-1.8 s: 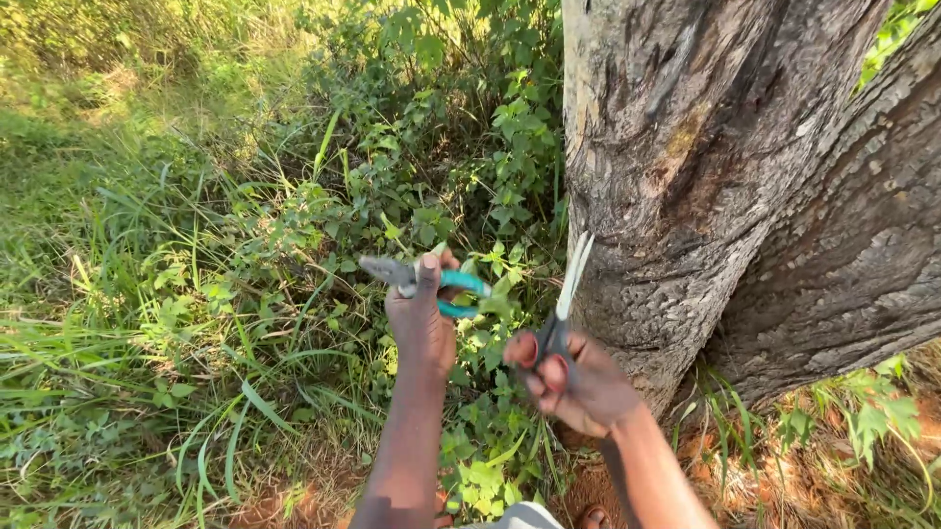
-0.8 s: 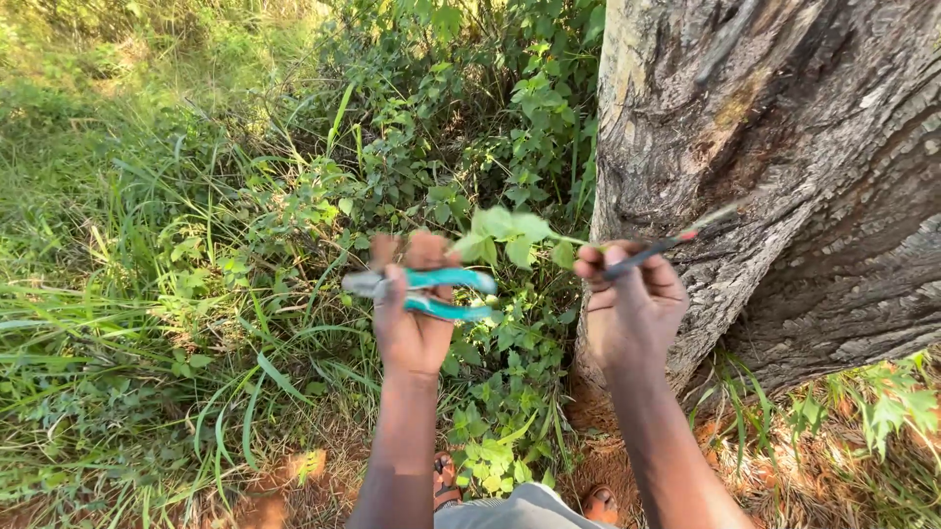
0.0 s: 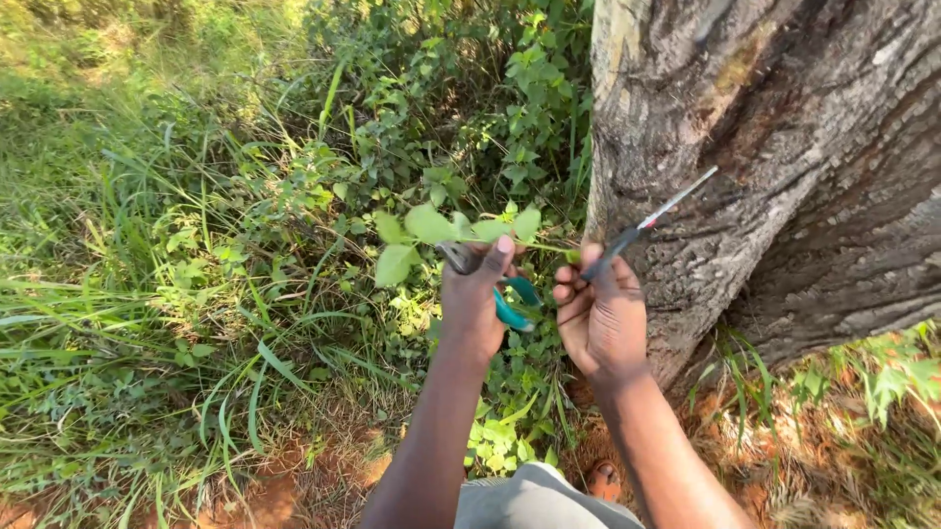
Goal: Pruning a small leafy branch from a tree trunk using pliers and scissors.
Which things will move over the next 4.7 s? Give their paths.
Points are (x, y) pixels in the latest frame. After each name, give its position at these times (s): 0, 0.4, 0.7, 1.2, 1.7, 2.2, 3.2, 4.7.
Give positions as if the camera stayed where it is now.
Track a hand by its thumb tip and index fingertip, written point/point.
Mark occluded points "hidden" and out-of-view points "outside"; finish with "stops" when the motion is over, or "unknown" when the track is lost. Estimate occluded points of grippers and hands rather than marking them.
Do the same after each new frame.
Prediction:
black and red scissors: (635, 232) (638, 250) (635, 252) (575, 290) (564, 288) (567, 293) (562, 294) (522, 315)
small leafy branch: (463, 235) (455, 232) (459, 230) (455, 234) (453, 241) (458, 245) (460, 248) (478, 249)
left hand: (506, 245)/(504, 249) (490, 233)/(489, 230) (494, 235)/(498, 232) (500, 238)/(508, 235) (501, 242)/(505, 242) (505, 246)/(512, 244) (518, 253)/(523, 252) (550, 273)/(546, 279)
right hand: (589, 253)/(591, 252) (615, 263)/(588, 274) (601, 262)/(578, 270) (567, 334)/(542, 335) (543, 326)/(543, 345) (552, 330)/(547, 350) (546, 333)/(543, 352) (524, 351)/(544, 346)

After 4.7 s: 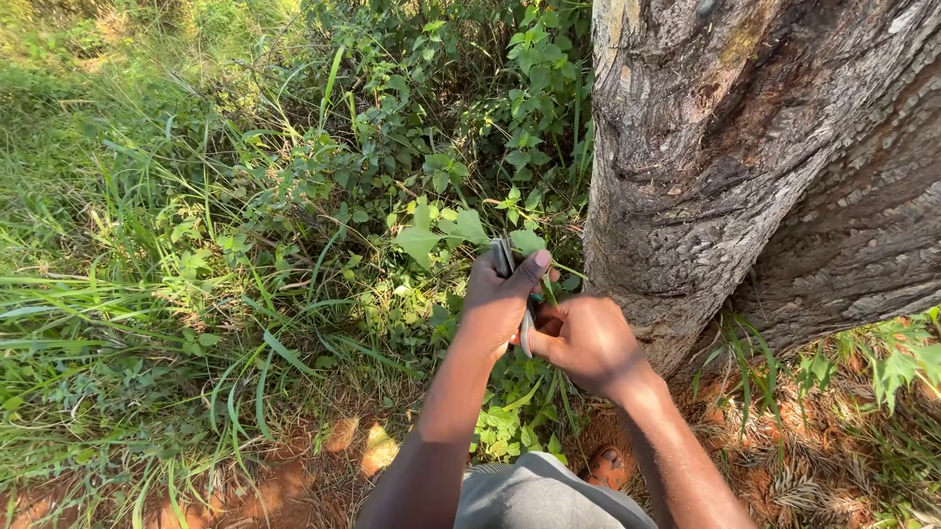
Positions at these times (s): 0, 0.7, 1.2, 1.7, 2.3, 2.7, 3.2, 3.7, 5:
teal-handled pliers: (503, 263) (495, 266) (526, 308) (547, 319) (706, 203) (685, 164) (742, 177) (688, 160) (691, 174)
black and red scissors: (522, 301) (517, 288) (492, 277) (472, 261) (576, 170) (599, 203) (560, 183) stops
small leafy branch: (476, 235) (472, 241) (441, 253) (409, 230) (535, 112) (541, 97) (527, 95) (536, 103) (535, 114)
left hand: (549, 257)/(546, 264) (536, 249)/(535, 254) (474, 229)/(486, 253) (452, 207)/(457, 221) (634, 108)/(633, 96) (606, 100)/(608, 103) (568, 91)/(565, 90) (575, 100)/(567, 95) (576, 113)/(571, 104)
right hand: (524, 337)/(544, 332) (536, 323)/(550, 324) (527, 340)/(554, 331) (533, 354)/(572, 363) (692, 246)/(644, 243) (681, 194)/(633, 209) (724, 221)/(670, 249) (689, 201)/(639, 214) (694, 208)/(651, 246)

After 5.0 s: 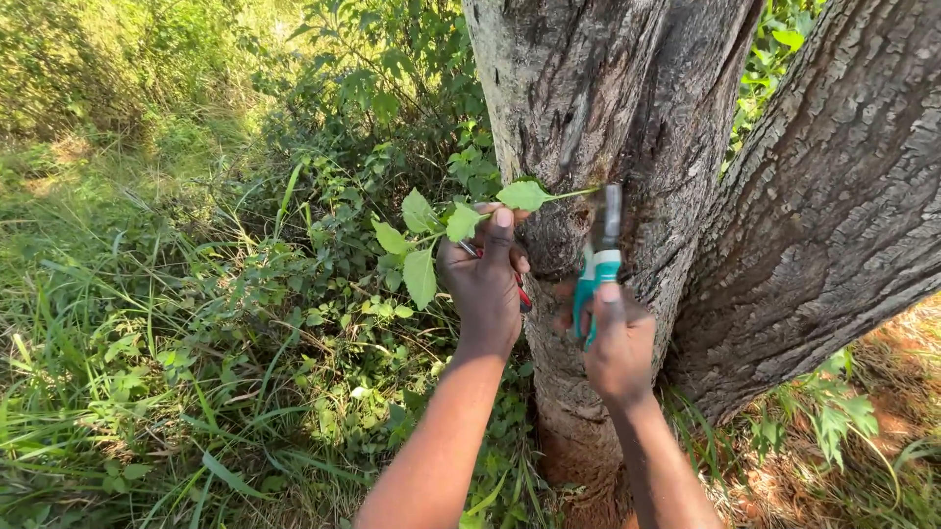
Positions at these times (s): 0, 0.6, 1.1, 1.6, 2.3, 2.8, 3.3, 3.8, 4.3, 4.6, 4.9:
teal-handled pliers: (603, 260) (592, 257) (634, 280) (605, 253) (612, 266) (606, 263) (628, 271) (591, 261) (561, 305) (519, 300) (496, 299)
black and red scissors: (497, 272) (500, 272) (523, 293) (483, 250) (482, 245) (485, 238) (487, 240) (491, 245) (471, 290) (468, 339) (495, 364)
small leafy branch: (468, 219) (473, 217) (472, 217) (475, 215) (480, 215) (482, 209) (487, 210) (488, 210) (433, 226) (427, 290) (469, 306)
left hand: (501, 217)/(497, 209) (509, 212)/(507, 208) (506, 213)/(501, 211) (511, 210)/(510, 207) (515, 207)/(513, 203) (516, 202)/(512, 201) (522, 206)/(519, 198) (522, 211)/(521, 202) (465, 222)/(477, 223) (454, 292)/(468, 286) (496, 315)/(510, 299)
right hand: (608, 289)/(581, 322) (603, 299)/(570, 289) (615, 318)/(589, 337) (604, 287)/(580, 317) (606, 286)/(580, 314) (617, 314)/(578, 314) (627, 308)/(586, 329) (590, 290)/(564, 321) (568, 339)/(550, 355) (520, 332)/(525, 321) (501, 328)/(506, 296)

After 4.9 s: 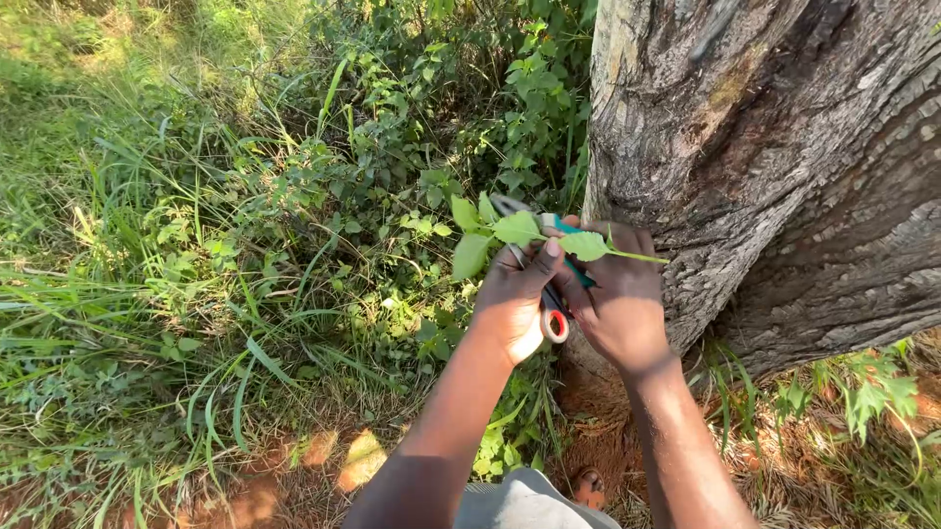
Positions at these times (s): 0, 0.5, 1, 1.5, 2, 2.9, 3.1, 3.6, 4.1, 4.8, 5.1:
teal-handled pliers: (556, 229) (535, 267) (510, 261) (487, 254) (475, 259) (481, 251) stops
black and red scissors: (545, 298) (518, 296) (519, 335) (566, 295) (557, 278) (564, 286) (559, 280) (561, 288) (567, 285) (557, 287) (553, 295)
small leafy branch: (525, 234) (486, 233) (467, 228) (455, 232) (444, 242) (455, 249) stops
left hand: (555, 247)/(570, 232) (513, 239)/(516, 227) (497, 235)/(495, 246) (482, 237)/(486, 230) (472, 247)/(470, 244) (500, 252)/(502, 238) (490, 248)/(491, 237) (501, 251)/(501, 239) (493, 250)/(497, 244) (504, 255)/(508, 254) (498, 253)/(501, 247)
right hand: (558, 262)/(568, 227) (540, 312)/(537, 312) (517, 386)/(532, 385) (551, 333)/(542, 331) (543, 313)/(535, 320) (552, 324)/(537, 323) (548, 324)/(544, 336) (545, 328)/(534, 334) (549, 327)/(547, 344) (549, 329)/(548, 347) (546, 340)/(533, 347)

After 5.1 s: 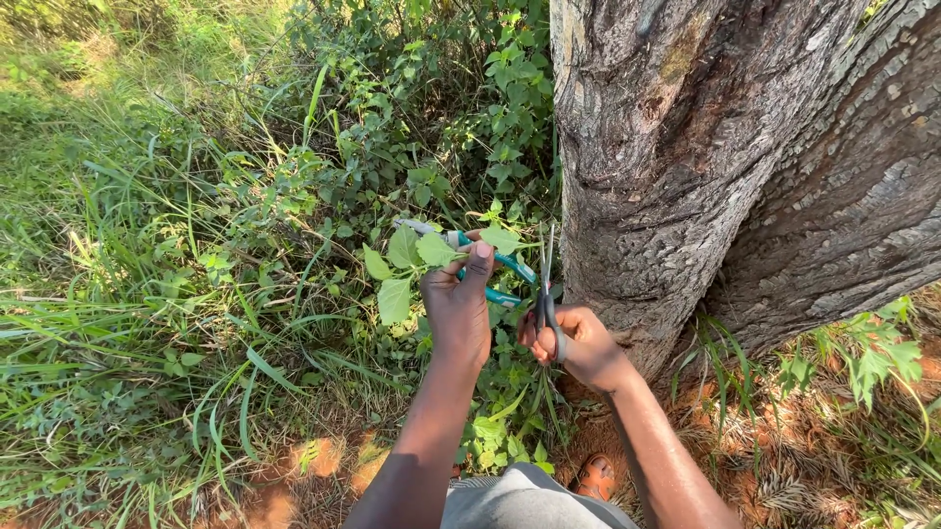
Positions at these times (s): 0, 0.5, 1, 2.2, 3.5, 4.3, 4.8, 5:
teal-handled pliers: (465, 251) (471, 250) (472, 250) (468, 248) (480, 255) (500, 250) (501, 253) (526, 257)
black and red scissors: (544, 289) (547, 286) (544, 289) (543, 285) (511, 310) (497, 287) (489, 282) (512, 295)
small leafy branch: (437, 254) (446, 256) (445, 257) (442, 257) (448, 256) (471, 256) (464, 253) (493, 258)
left hand: (483, 252)/(487, 245) (498, 259)/(496, 248) (497, 256)/(496, 248) (494, 254)/(493, 244) (496, 255)/(494, 250) (530, 264)/(537, 265) (507, 252)/(519, 249) (542, 273)/(547, 258)
right hand: (540, 335)/(530, 343) (540, 327)/(541, 343) (536, 335)/(529, 343) (531, 337)/(541, 352) (532, 345)/(543, 322) (525, 324)/(540, 320) (549, 330)/(573, 304) (549, 327)/(566, 294)

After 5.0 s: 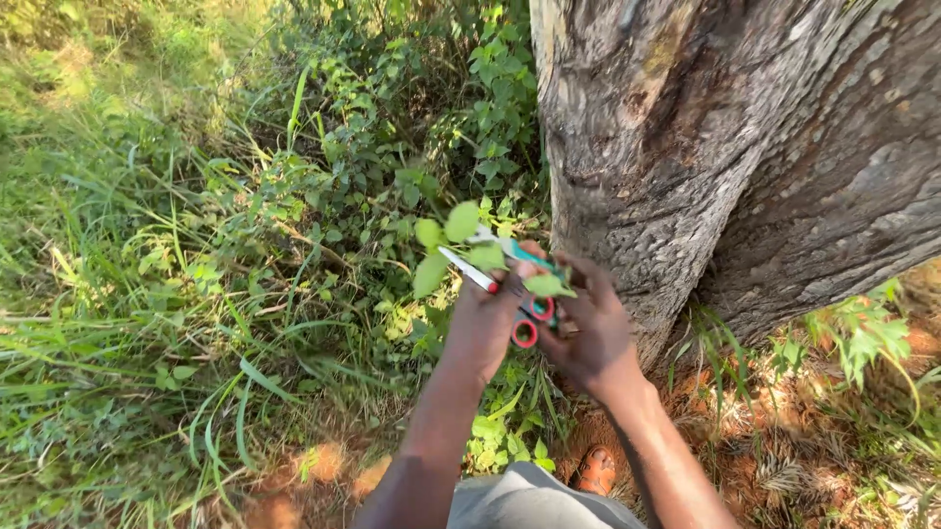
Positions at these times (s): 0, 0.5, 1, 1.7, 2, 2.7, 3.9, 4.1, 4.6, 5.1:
teal-handled pliers: (512, 253) (607, 267) (628, 199) (640, 169) (669, 172) (659, 184) (683, 197) (662, 179) (645, 169) (708, 183)
black and red scissors: (498, 291) (480, 244) (541, 139) (496, 145) (502, 152) (499, 156) (506, 151) (508, 149) (510, 147) (501, 148)
small leafy branch: (478, 254) (438, 210) (506, 107) (508, 94) (516, 100) (519, 109) (529, 109) stops
left hand: (528, 268)/(533, 253) (506, 200)/(521, 190) (589, 84)/(592, 81) (542, 95)/(527, 87) (547, 98)/(534, 94) (550, 109)/(533, 101) (559, 110)/(543, 96) (564, 108)/(544, 89) (564, 109)/(545, 96) (554, 107)/(535, 86)
right hand: (537, 322)/(553, 289) (573, 289)/(580, 314) (638, 239)/(603, 258) (655, 207)/(619, 247) (662, 237)/(618, 205) (680, 259)/(639, 255) (693, 257)/(643, 264) (662, 215)/(607, 224) (674, 229)/(610, 216) (703, 221)/(650, 249)

